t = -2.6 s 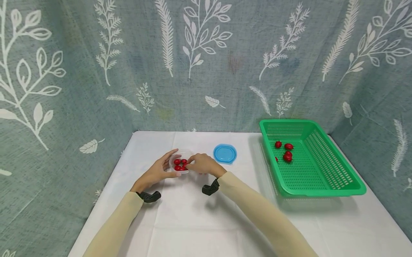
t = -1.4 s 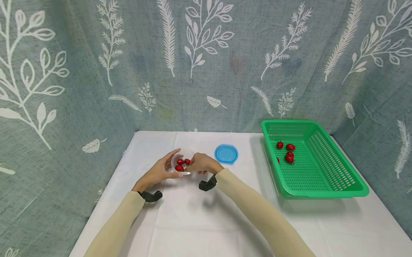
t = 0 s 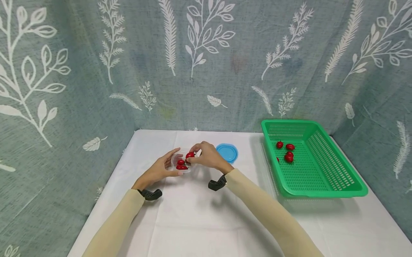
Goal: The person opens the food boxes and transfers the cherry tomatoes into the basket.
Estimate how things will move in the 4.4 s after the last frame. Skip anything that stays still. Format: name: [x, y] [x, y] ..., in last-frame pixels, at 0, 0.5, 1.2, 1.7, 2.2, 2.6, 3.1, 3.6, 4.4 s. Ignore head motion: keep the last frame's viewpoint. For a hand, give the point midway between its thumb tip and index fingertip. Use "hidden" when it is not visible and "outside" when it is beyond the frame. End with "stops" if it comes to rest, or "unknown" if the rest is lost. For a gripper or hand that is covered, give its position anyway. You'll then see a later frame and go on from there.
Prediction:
red cherry tomato: [191, 155] [194, 152] [207, 148] [219, 141] [233, 137] [247, 136] [265, 138] [278, 141] [291, 147]
right hand: [181, 158] [185, 154] [196, 149] [208, 143] [222, 137] [235, 137] [253, 139] [266, 141] [278, 146]

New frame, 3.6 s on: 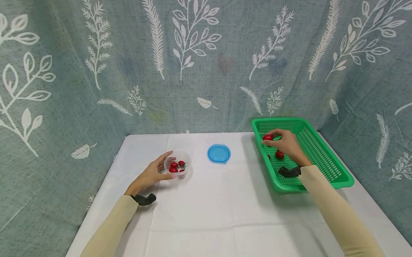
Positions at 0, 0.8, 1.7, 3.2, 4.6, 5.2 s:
red cherry tomato: [268, 138] [280, 144] [264, 146] stops
right hand: [257, 139] [268, 144] [267, 146] [217, 145] [175, 167] [172, 170]

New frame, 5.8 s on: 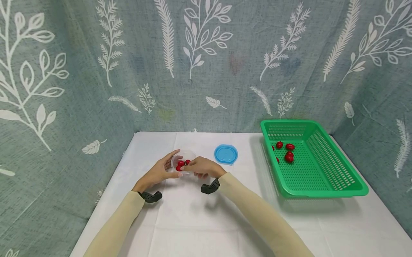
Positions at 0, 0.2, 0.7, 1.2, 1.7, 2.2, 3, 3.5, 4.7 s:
red cherry tomato: hidden hidden [188, 162] [195, 154] [201, 150] [213, 144] [242, 135] [262, 134] [286, 143]
right hand: [178, 172] [177, 171] [180, 164] [186, 156] [193, 152] [205, 146] [232, 137] [252, 134] [276, 143]

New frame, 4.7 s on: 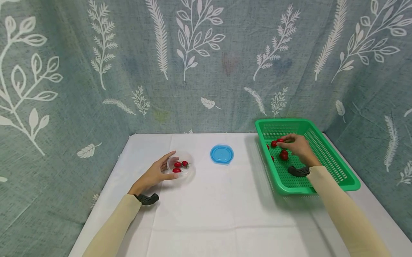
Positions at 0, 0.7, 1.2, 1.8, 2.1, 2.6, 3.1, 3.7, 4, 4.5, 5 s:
red cherry tomato: [280, 141] [274, 149] stops
right hand: [270, 142] [267, 141] [245, 139] [215, 145] [201, 152] [185, 161] [177, 164] [171, 170] stops

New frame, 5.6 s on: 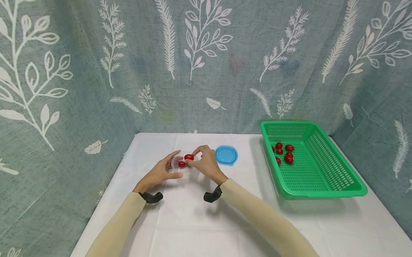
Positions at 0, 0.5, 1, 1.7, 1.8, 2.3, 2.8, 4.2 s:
red cherry tomato: [189, 157] [193, 154] [204, 149] [232, 137] [237, 136] [258, 137] [276, 142] [276, 154]
right hand: [182, 158] [184, 155] [194, 149] [222, 138] [226, 137] [247, 136] [265, 141] [270, 143]

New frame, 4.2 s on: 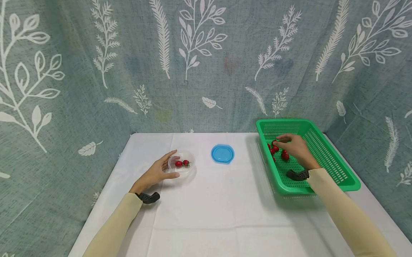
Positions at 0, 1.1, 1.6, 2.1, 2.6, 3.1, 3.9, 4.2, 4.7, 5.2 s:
red cherry tomato: [178, 163] [178, 163] [178, 163] [178, 163] [178, 163] [177, 168] [179, 168] [182, 167] [190, 160] [206, 149]
right hand: [266, 141] [204, 148] [180, 158] [172, 164] [170, 167] [169, 170] [171, 169] [174, 168] [181, 162] [197, 151]

